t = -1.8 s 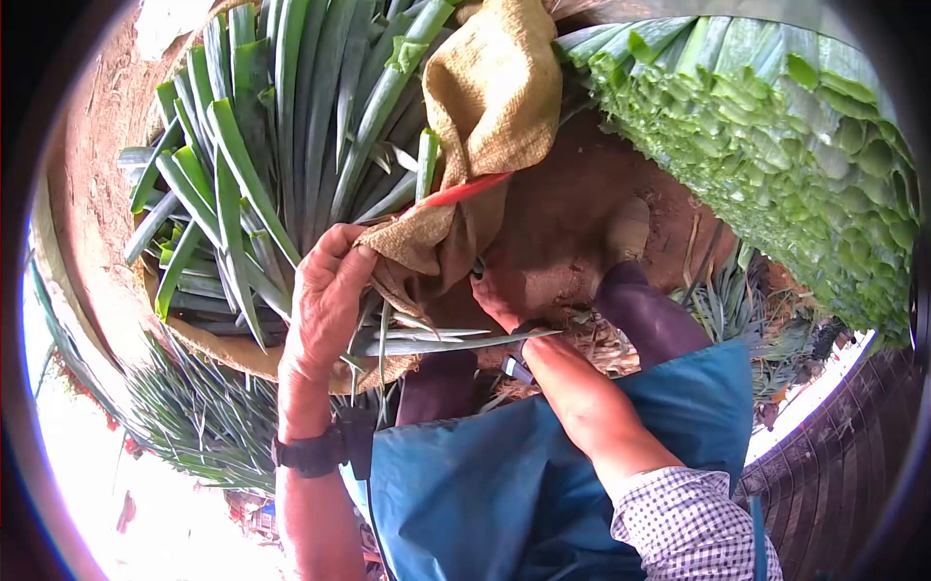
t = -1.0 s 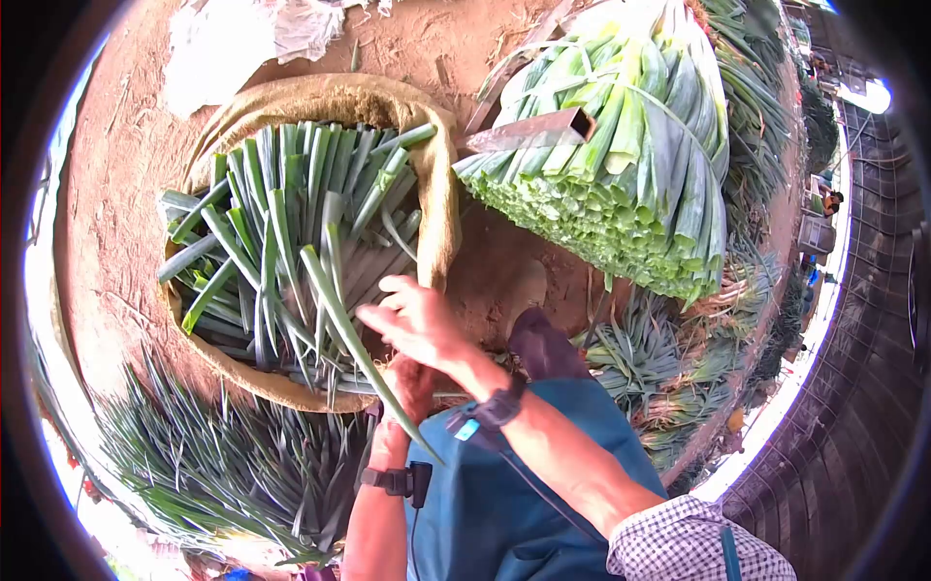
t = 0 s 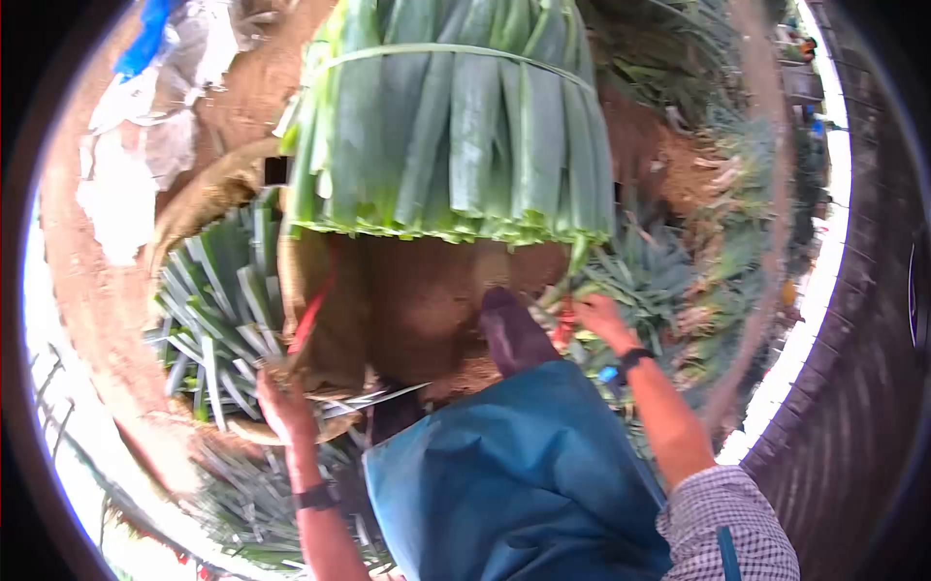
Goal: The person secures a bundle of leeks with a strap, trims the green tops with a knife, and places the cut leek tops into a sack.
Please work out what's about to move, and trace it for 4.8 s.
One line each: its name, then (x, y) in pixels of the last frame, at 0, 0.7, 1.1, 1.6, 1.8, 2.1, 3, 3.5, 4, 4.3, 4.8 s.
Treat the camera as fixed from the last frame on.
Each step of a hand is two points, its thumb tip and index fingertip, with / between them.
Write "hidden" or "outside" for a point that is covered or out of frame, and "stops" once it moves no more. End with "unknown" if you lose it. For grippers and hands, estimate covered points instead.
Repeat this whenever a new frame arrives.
burlap sack of cut leek tops: (255, 298) (250, 366) (251, 351) (252, 311) (252, 315) (251, 316) (249, 315) (249, 313) (242, 314) stops
long knife with red tassel: (550, 298) (575, 245) (583, 256) (624, 311) (513, 270) (458, 252) (457, 259) (456, 255) (631, 291) (650, 252) (621, 231)
short green leek leaf piece: hidden hidden hidden (346, 240) (345, 240) (344, 241) (348, 245) (348, 244) (465, 278) (535, 213) (525, 256)
left hand: (294, 374)/(271, 366) (387, 287)/(376, 276) (366, 264)/(355, 263) (343, 262)/(342, 262) (343, 262)/(344, 261) (344, 262)/(345, 262) (347, 269)/(347, 266) (345, 273)/(344, 270) (492, 291)/(490, 285) (538, 227)/(544, 241) (487, 263)/(486, 267)
right hand: (571, 307)/(578, 313) (572, 306)/(581, 302) (579, 303)/(584, 304) (640, 356)/(644, 353) (579, 333)/(589, 331) (529, 300)/(542, 299) (523, 299)/(537, 298) (520, 289)/(535, 289) (686, 346)/(694, 343) (701, 295)/(700, 292) (673, 249)/(672, 250)

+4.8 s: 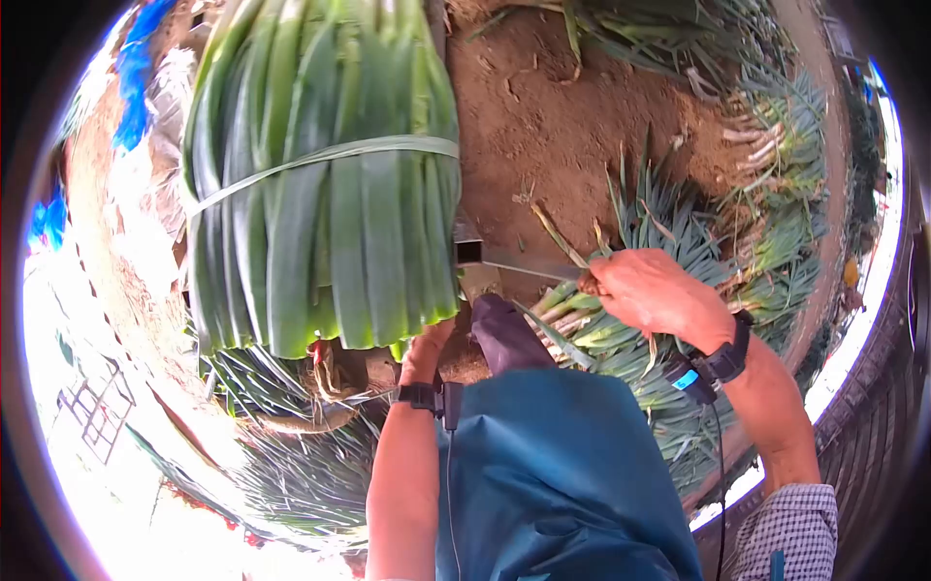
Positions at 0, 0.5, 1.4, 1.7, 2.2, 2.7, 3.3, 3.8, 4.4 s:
burlap sack of cut leek tops: (276, 385) (276, 385) (276, 385) (276, 385) (276, 385) (261, 335) (258, 339) (274, 324) (274, 324)
long knife with red tassel: (535, 270) (571, 339) (459, 406) (525, 451) (497, 444) (431, 419) (456, 470) (198, 361) (143, 243)
short green leek leaf piece: (433, 301) (385, 382) (384, 342) (404, 410) (227, 407) hidden hidden hidden hidden
left hand: (444, 286)/(446, 288) (397, 384)/(415, 375) (393, 351)/(413, 357) (408, 416)/(408, 414) (236, 414)/(227, 408) (323, 406)/(316, 400) (313, 442)/(311, 436) (330, 481)/(330, 470) (310, 451)/(317, 451)
right hand: (608, 291)/(614, 288) (666, 385)/(672, 385) (705, 479)/(704, 448) (721, 545)/(712, 516) (588, 512)/(597, 496) (504, 514)/(521, 488) (486, 528)/(497, 500) (288, 478)/(297, 470) (182, 261)/(181, 249)

